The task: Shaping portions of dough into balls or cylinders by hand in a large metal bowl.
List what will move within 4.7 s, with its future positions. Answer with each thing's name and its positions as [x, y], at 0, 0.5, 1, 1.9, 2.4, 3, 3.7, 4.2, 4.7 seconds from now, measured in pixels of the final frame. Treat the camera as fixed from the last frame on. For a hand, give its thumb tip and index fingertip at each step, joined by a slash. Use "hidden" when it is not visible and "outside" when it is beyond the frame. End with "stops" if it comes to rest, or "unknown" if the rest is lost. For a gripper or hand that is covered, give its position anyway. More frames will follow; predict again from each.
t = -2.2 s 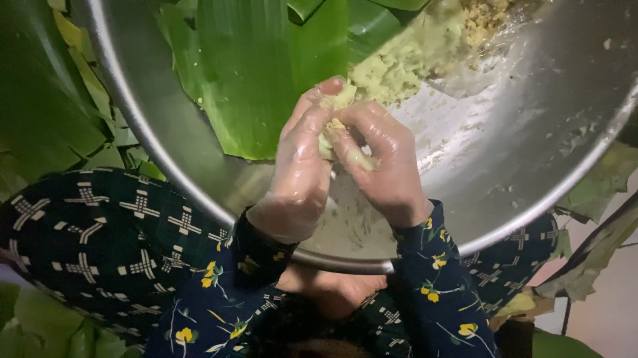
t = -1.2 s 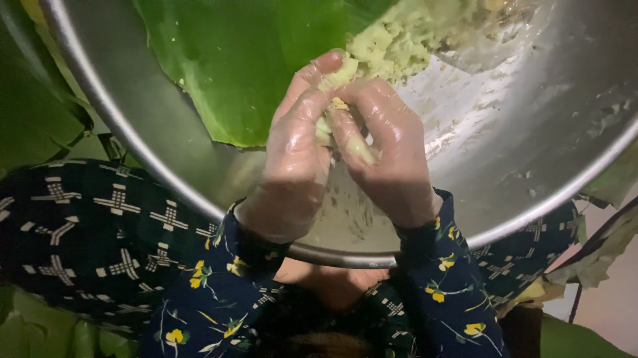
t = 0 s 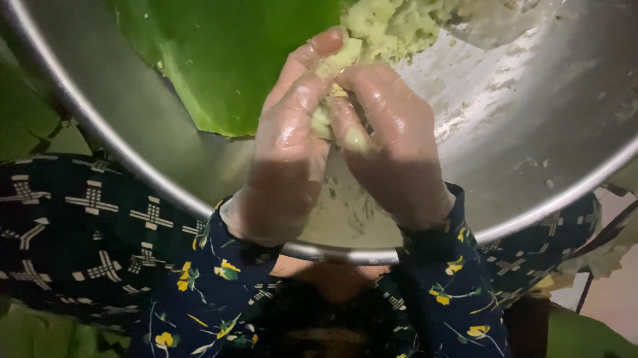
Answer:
left hand: [313, 76]/[343, 40] [312, 87]/[341, 40] [317, 79]/[341, 40] [317, 79]/[342, 40] [317, 80]/[343, 39] [317, 80]/[346, 40] [313, 79]/[341, 41] [320, 77]/[345, 39] [328, 82]/[358, 42]
right hand: [342, 82]/[340, 89] [345, 97]/[332, 92] [342, 99]/[333, 86] [345, 93]/[333, 86] [343, 91]/[333, 86] [348, 89]/[335, 84] [348, 86]/[337, 86] [349, 85]/[335, 82] [356, 112]/[343, 92]

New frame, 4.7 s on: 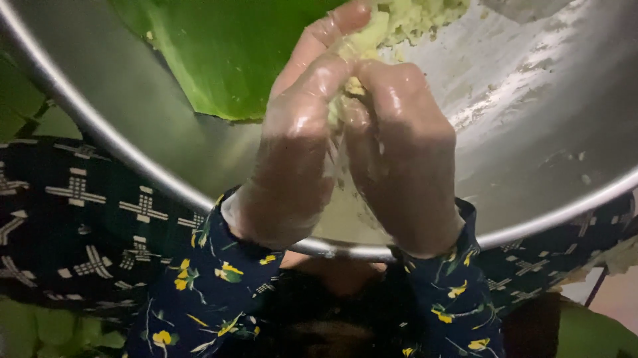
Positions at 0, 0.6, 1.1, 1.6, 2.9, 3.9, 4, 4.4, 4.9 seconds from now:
pale green dough portion with filling: [351, 75] [346, 73] [346, 73] [331, 61] [336, 59] stops
left hand: [339, 63]/[375, 15] [331, 62]/[367, 18] [329, 61]/[368, 15] [309, 50]/[345, 4] [311, 53]/[346, 4] [317, 55]/[338, 9] [322, 48]/[336, 7] [318, 54]/[332, 10] [327, 52]/[344, 10]
right hand: [369, 99]/[355, 75] [359, 103]/[349, 71] [362, 98]/[347, 71] [348, 81]/[334, 59] [346, 71]/[333, 74] [350, 65]/[340, 79] [353, 69]/[342, 77] [350, 73]/[337, 66] [353, 72]/[340, 70]

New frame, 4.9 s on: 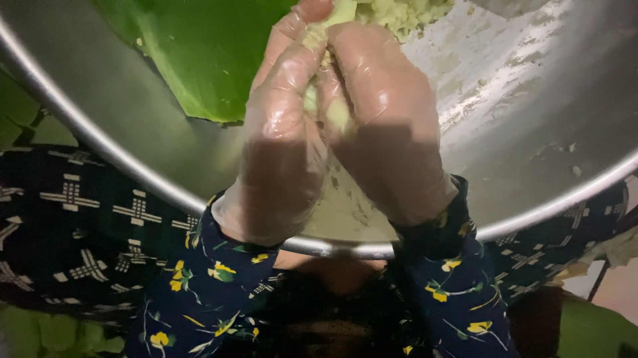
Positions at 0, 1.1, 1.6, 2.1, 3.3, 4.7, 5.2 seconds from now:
pale green dough portion with filling: [325, 57] [341, 64] [336, 66] [335, 66] [338, 59] [332, 89] [332, 93]
left hand: [312, 46]/[330, 4] [319, 56]/[351, 12] [330, 51]/[348, 16] [322, 53]/[344, 15] [293, 31]/outside [315, 38]/[304, 4] [348, 47]/[334, 4]
right hand: [342, 66]/[327, 65] [359, 69]/[349, 56] [358, 76]/[342, 66] [357, 81]/[342, 61] [345, 67]/[333, 4] [339, 108]/[343, 39] [324, 122]/[337, 86]

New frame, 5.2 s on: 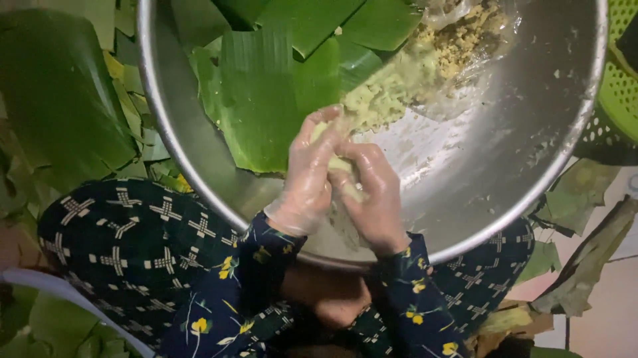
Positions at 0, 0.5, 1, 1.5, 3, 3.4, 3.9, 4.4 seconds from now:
pale green dough portion with filling: [334, 152] [309, 143] [334, 138] [336, 138] [334, 145] [331, 138] [334, 146] [334, 150]
left hand: [344, 128]/[336, 107] [276, 93]/[298, 86] [309, 102]/[351, 112] [309, 94]/[346, 96] [317, 100]/[342, 79] [332, 126]/[323, 79] [291, 112]/[322, 76] [296, 109]/[320, 82]
right hand: [329, 169]/[337, 148] [421, 152]/[417, 126] [445, 57]/[438, 60] [428, 89]/[428, 104] [327, 146]/[357, 94] [343, 131]/[380, 76] [339, 155]/[344, 116] [333, 141]/[328, 118]

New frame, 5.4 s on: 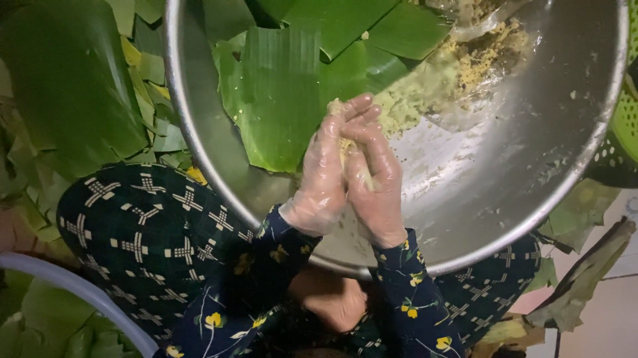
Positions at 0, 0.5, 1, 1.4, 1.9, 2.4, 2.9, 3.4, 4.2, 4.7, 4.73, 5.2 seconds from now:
left hand: [338, 109]/[362, 92] [344, 113]/[366, 99] [344, 111]/[366, 99] [343, 114]/[364, 103] [348, 110]/[367, 102] [347, 109]/[367, 102] [349, 108]/[368, 101] [349, 108]/[368, 102] [349, 108]/[368, 105] [340, 143]/[355, 113] [346, 147]/[361, 117] [367, 155]/[378, 127]

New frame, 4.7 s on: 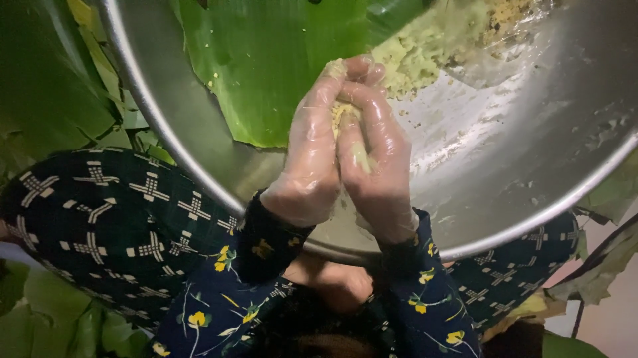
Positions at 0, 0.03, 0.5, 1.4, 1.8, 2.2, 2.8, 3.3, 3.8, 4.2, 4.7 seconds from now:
pale green dough portion with filling: [343, 115] [342, 115] [343, 116] [341, 113] [341, 113] [341, 113] [346, 114] [351, 116] [327, 117] [345, 122] [355, 127]
left hand: [334, 118]/[353, 75] [342, 122]/[360, 80] [368, 132]/[383, 93] [312, 93]/[327, 62] [304, 95]/[308, 59] [304, 80]/[299, 49] [345, 102]/[340, 63] [353, 115]/[365, 96] [330, 84]/[346, 74] [317, 61]/[349, 66] [363, 91]/[364, 62]
right hand: [349, 128]/[328, 90] [349, 127]/[328, 90] [348, 125]/[328, 92] [352, 121]/[334, 91] [353, 118]/[333, 91] [355, 119]/[333, 92] [351, 103]/[347, 87] [345, 142]/[344, 80] [345, 105]/[330, 85] [358, 154]/[375, 91] [356, 142]/[355, 127]

